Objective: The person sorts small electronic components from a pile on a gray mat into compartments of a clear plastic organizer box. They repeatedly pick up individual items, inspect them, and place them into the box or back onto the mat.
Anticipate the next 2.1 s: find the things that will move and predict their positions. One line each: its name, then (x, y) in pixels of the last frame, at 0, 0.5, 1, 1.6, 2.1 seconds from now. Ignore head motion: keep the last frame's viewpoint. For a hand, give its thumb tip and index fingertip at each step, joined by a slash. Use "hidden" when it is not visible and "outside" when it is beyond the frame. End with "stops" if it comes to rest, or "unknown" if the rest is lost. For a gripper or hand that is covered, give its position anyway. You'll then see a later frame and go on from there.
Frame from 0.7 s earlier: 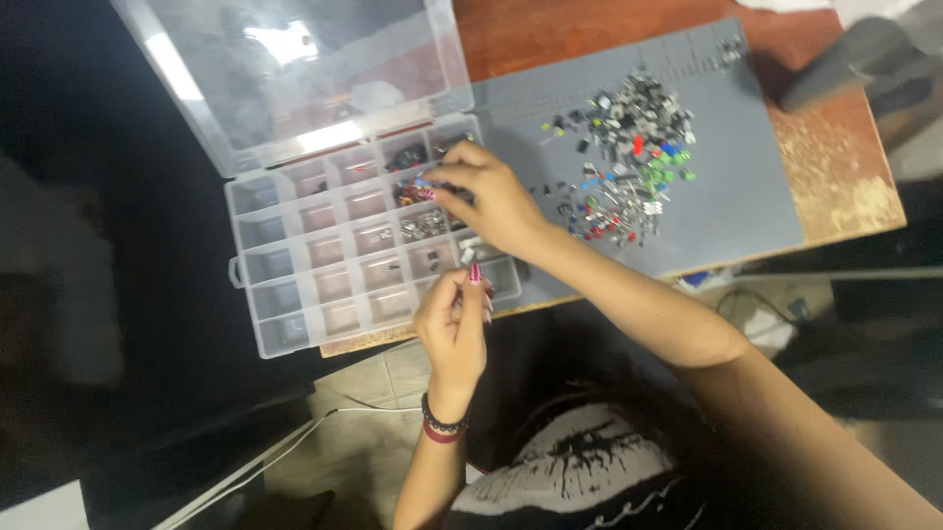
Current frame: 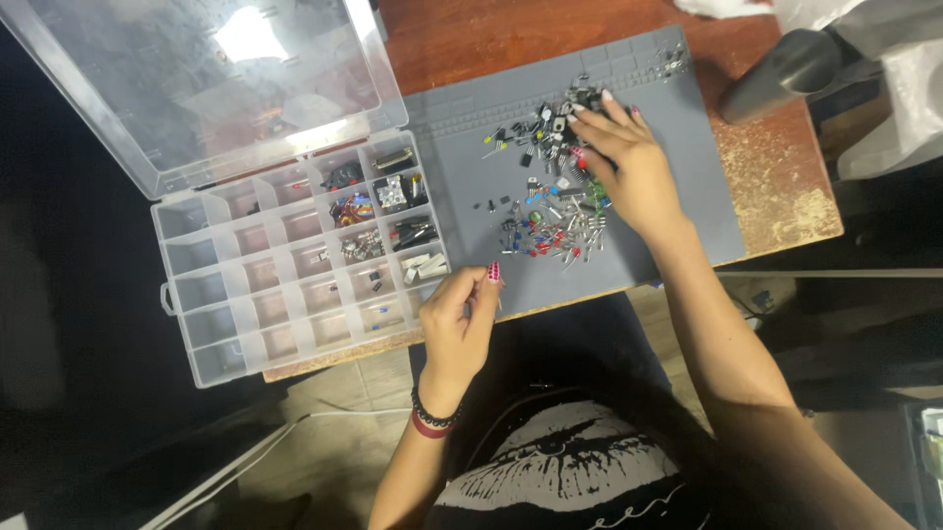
left hand: (491, 279)/(497, 292) (464, 279)/(469, 291) (466, 266)/(455, 239) (440, 280)/(439, 269) (452, 284)/(445, 256)
right hand: (585, 152)/(570, 124) (581, 144)/(566, 138) (482, 246)/(480, 240) (479, 265)/(470, 270) (466, 273)/(454, 282)

